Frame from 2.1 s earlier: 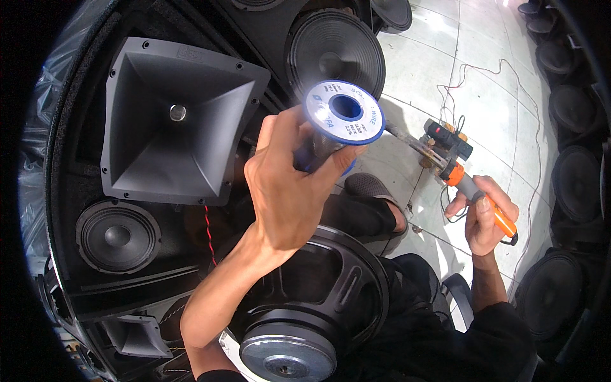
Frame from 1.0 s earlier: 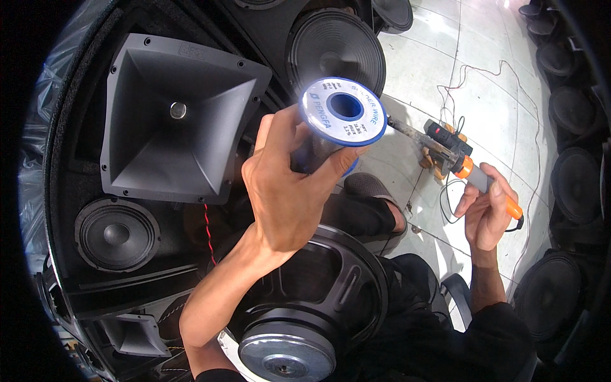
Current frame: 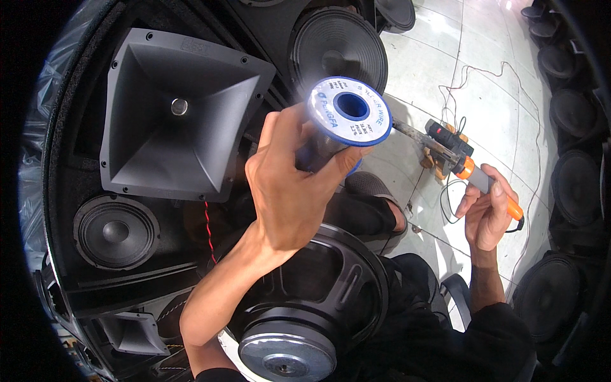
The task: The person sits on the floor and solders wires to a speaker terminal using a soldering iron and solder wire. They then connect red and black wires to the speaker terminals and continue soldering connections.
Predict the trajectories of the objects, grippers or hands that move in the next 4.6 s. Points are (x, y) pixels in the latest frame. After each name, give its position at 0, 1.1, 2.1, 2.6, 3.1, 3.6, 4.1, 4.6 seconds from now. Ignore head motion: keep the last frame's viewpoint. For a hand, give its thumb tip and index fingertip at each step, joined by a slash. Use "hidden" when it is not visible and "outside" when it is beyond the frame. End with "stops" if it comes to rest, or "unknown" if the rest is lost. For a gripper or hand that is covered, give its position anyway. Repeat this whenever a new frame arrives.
blue spool of solder wire: (341, 123) (344, 124) (340, 122) (340, 123) (339, 125) (258, 156) (222, 171) (231, 186)
orange and grey soldering iron: (464, 168) (465, 170) (464, 169) (463, 168) (462, 168) (536, 140) (523, 178) (520, 182)
left hand: (358, 153)/(327, 116) (360, 153)/(329, 117) (359, 149)/(329, 114) (357, 152)/(328, 116) (343, 151)/(319, 111) (273, 170)/(245, 135) (245, 185)/(209, 147) (254, 195)/(220, 158)
right hand: (497, 185)/(478, 161) (496, 188)/(479, 163) (496, 186)/(478, 162) (495, 185)/(476, 162) (496, 185)/(477, 162) (548, 155)/(538, 142) (525, 178)/(522, 175) (521, 173)/(517, 176)

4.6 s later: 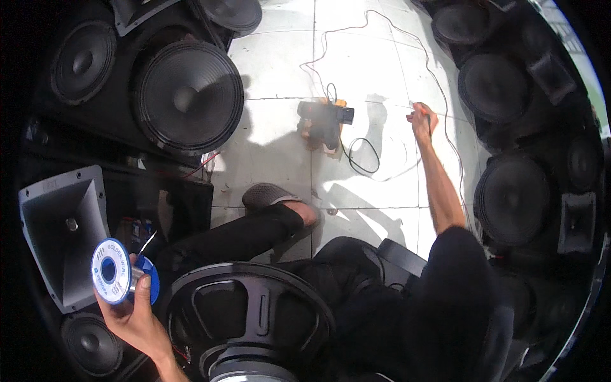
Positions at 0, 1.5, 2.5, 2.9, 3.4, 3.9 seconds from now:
blue spool of solder wire: (122, 274) outside (178, 379) stops
orange and grey soldering iron: (421, 110) (269, 161) (196, 306) (201, 317) (208, 309) (211, 327)
left hand: (139, 273)/(106, 255) outside outside/(181, 377) outside/(179, 376) stops
right hand: (417, 101)/(415, 105) (319, 127)/(280, 141) (175, 310)/(183, 291) (188, 323)/(192, 306) (200, 316)/(197, 294) (213, 350)/(205, 314)

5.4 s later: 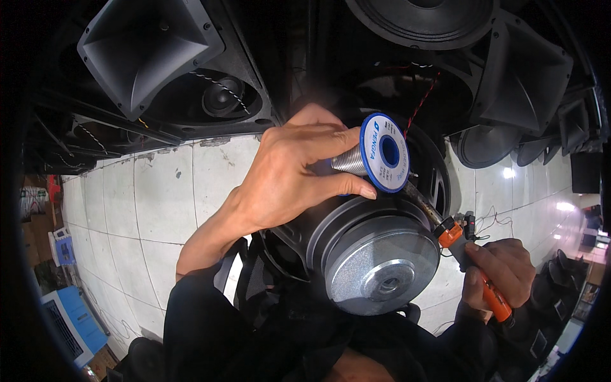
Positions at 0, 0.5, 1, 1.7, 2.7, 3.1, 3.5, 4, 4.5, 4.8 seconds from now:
blue spool of solder wire: (374, 156) (375, 156) (370, 154) hidden (359, 159) (354, 151) (354, 151) (355, 151) (367, 152) (369, 154)
orange and grey soldering iron: (451, 236) (452, 235) (454, 234) (457, 226) (466, 226) (462, 219) stops
right hand: (470, 269)/(474, 247) (471, 269)/(474, 245) (473, 267)/(476, 244) (476, 251)/(478, 233) (493, 247)/(489, 228) (490, 240)/(486, 221) stops

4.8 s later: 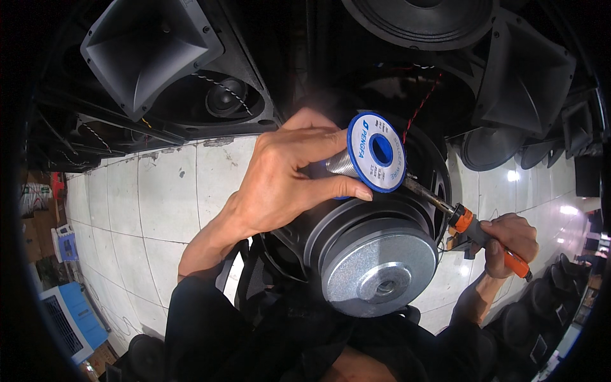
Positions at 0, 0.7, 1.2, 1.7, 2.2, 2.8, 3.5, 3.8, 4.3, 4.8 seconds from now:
blue spool of solder wire: (367, 155) (366, 158) (362, 156) (343, 144) (236, 130) hidden hidden hidden hidden hidden
orange and grey soldering iron: (462, 220) (462, 222) (462, 220) (480, 214) (482, 212) (513, 243) (496, 260) (509, 253) (487, 271) (460, 274)
left hand: (360, 198)/(359, 143) (362, 199)/(361, 145) (357, 195)/(357, 143) (345, 187)/(338, 146) (236, 132)/(243, 118) (199, 169)/(210, 169) (226, 170)/(231, 173) (232, 171)/(236, 174) (234, 170)/(238, 173) (219, 183)/(225, 184)
right hand: (492, 238)/(486, 221) (490, 241)/(484, 224) (490, 243)/(485, 224) (508, 237)/(503, 219) (515, 233)/(501, 217) (526, 261)/(518, 249) (501, 272)/(492, 274) (516, 263)/(508, 266) (495, 288)/(486, 288) (464, 282)/(462, 278)

